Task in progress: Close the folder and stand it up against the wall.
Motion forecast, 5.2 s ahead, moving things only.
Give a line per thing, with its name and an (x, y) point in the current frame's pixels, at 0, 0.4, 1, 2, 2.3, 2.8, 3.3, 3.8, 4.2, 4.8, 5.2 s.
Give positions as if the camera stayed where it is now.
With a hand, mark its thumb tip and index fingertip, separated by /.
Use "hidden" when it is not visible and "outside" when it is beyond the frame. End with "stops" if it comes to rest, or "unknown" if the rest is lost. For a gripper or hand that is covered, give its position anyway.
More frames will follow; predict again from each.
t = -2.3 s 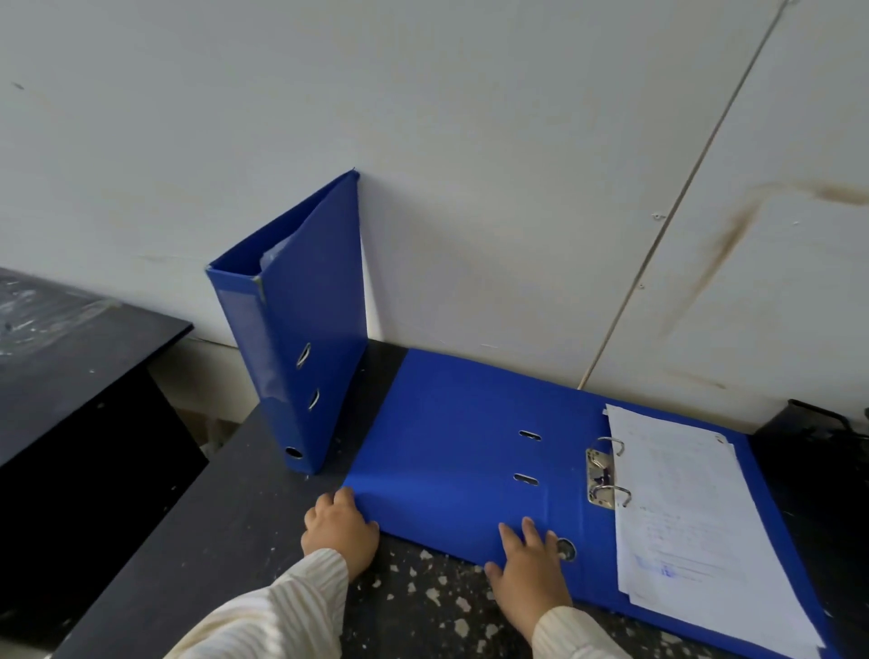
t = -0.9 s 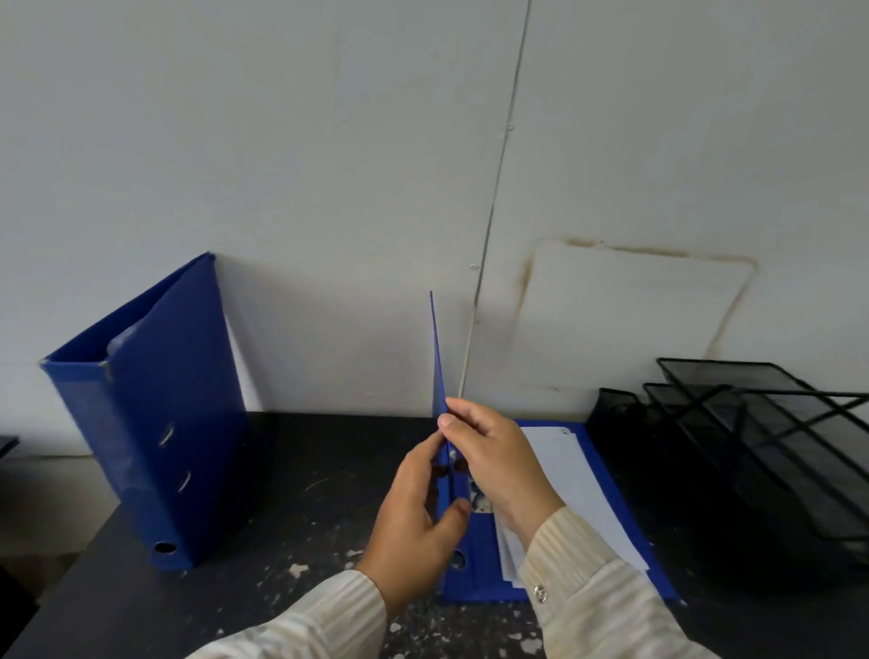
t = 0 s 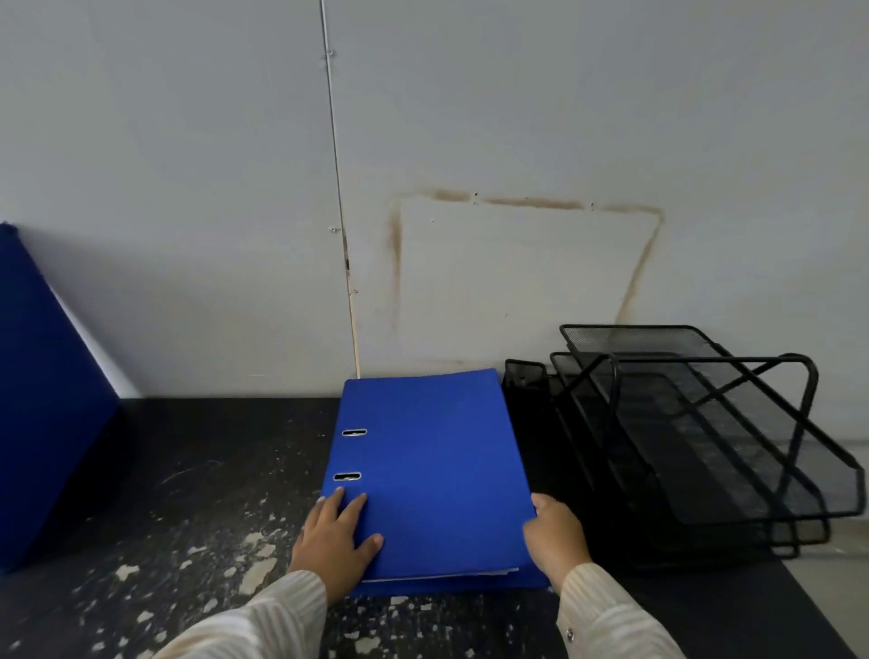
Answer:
left hand: (380, 527)/(360, 486) (378, 517)/(341, 471) (354, 426)/(349, 414) (360, 413)/(363, 399) (361, 412)/(363, 399) (359, 436)/(358, 421) (360, 442)/(344, 428) (366, 465)/(347, 426) (370, 471)/(338, 423) (378, 467)/(356, 414) (368, 423)/(359, 405)
right hand: (538, 529)/(514, 510) (489, 521)/(504, 489) (386, 469)/(395, 442) (375, 454)/(379, 428) (374, 459)/(383, 428) (377, 493)/(378, 453) (383, 492)/(382, 451) (378, 490)/(382, 448) (374, 485)/(382, 447) stops

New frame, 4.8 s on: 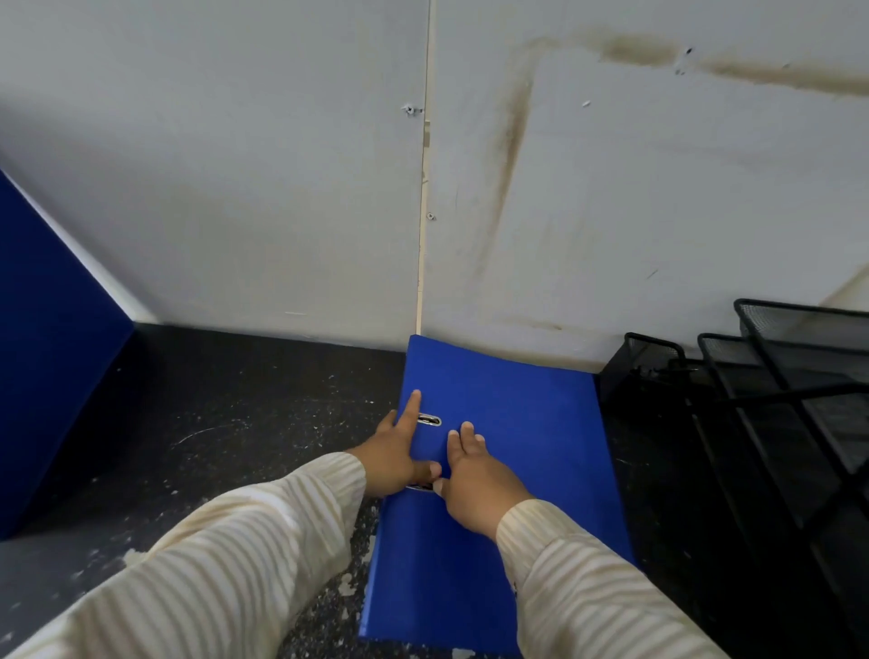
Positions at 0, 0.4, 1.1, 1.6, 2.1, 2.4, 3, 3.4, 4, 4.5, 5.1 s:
blue binder with white spine label: (502, 476) (502, 474) (504, 477) (499, 480) (503, 480) (503, 479) (505, 485) (505, 490) (507, 489) (504, 490) (455, 478)
left hand: (442, 466)/(415, 387) (430, 401)/(418, 373) (432, 405)/(415, 382) (433, 430)/(398, 376) (428, 473)/(403, 414) (426, 474)/(388, 423) (440, 482)/(408, 473) (435, 460)/(407, 471) (428, 435)/(433, 452) (441, 441)/(443, 453) (398, 502)/(353, 465)
right hand: (435, 475)/(452, 424) (435, 478)/(450, 427) (437, 477)/(453, 425) (436, 476)/(452, 425) (438, 481)/(452, 431) (439, 480)/(453, 431) (435, 507)/(466, 467) (422, 524)/(457, 477) (418, 529)/(454, 475) (403, 526)/(451, 468) (345, 590)/(429, 451)

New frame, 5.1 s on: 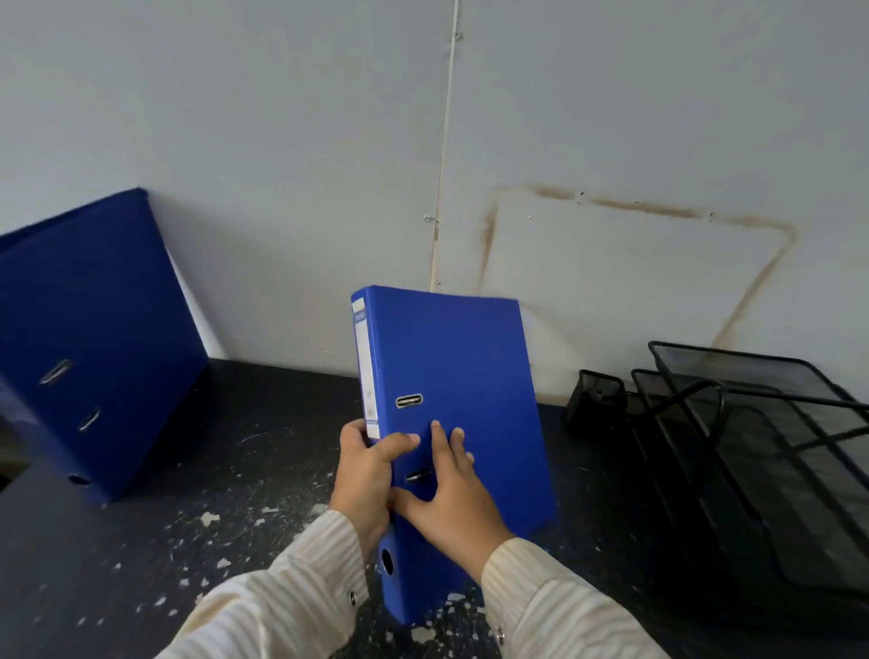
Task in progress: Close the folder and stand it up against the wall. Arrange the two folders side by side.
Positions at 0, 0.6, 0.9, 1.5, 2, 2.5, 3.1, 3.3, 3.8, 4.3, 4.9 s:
blue binder with white spine label: (451, 428) (479, 438) (490, 441) (387, 417) (173, 392) (101, 381) (21, 379) (15, 379) (17, 355) (23, 347) (10, 348)
left hand: (415, 440)/(387, 422) (479, 505)/(464, 432) (493, 513)/(486, 450) (395, 486)/(384, 428) (167, 460)/(173, 404) (95, 434)/(68, 375) outside outside outside outside outside
right hand: (383, 486)/(435, 417) (445, 512)/(483, 426) (454, 510)/(494, 429) (363, 479)/(393, 404) (144, 453)/(186, 384) (83, 440)/(121, 368) (16, 364)/(11, 346) (18, 361)/(13, 356) (17, 338)/(14, 326) (17, 328)/(25, 316) (6, 328)/(10, 312)

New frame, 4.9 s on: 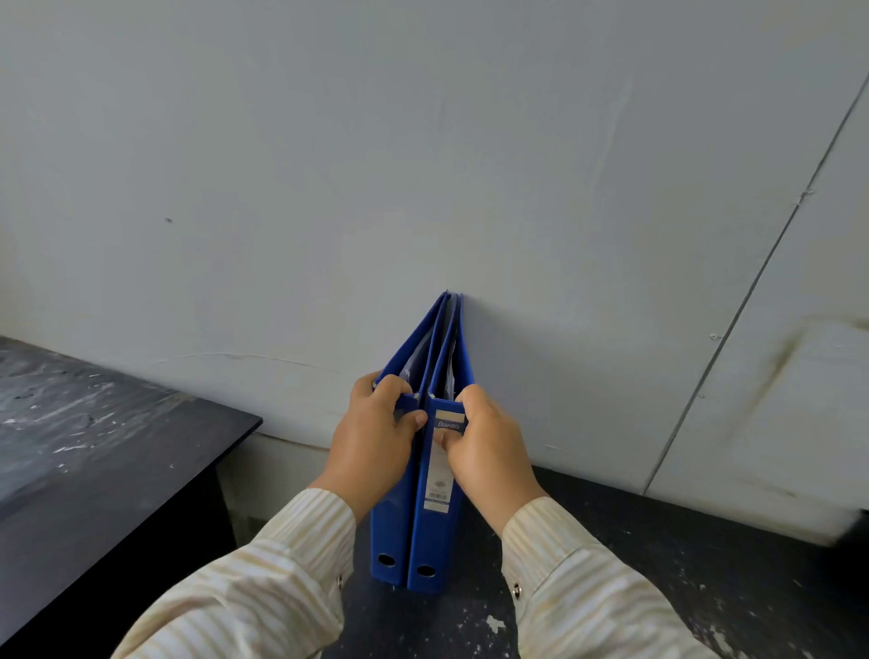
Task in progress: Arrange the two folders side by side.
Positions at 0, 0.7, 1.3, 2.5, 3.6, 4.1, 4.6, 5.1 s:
left hand: (416, 407)/(410, 392) (416, 407)/(412, 393) (418, 408)/(415, 394) (419, 407)/(414, 395) (419, 408)/(414, 394) (423, 414)/(407, 363) (426, 414)/(399, 354) (428, 414)/(406, 359)
right hand: (434, 425)/(451, 414) (426, 416)/(448, 419) (427, 417)/(449, 418) (431, 419)/(457, 415) (426, 419)/(452, 418) (430, 425)/(448, 389) (434, 425)/(456, 370) (439, 432)/(458, 377)

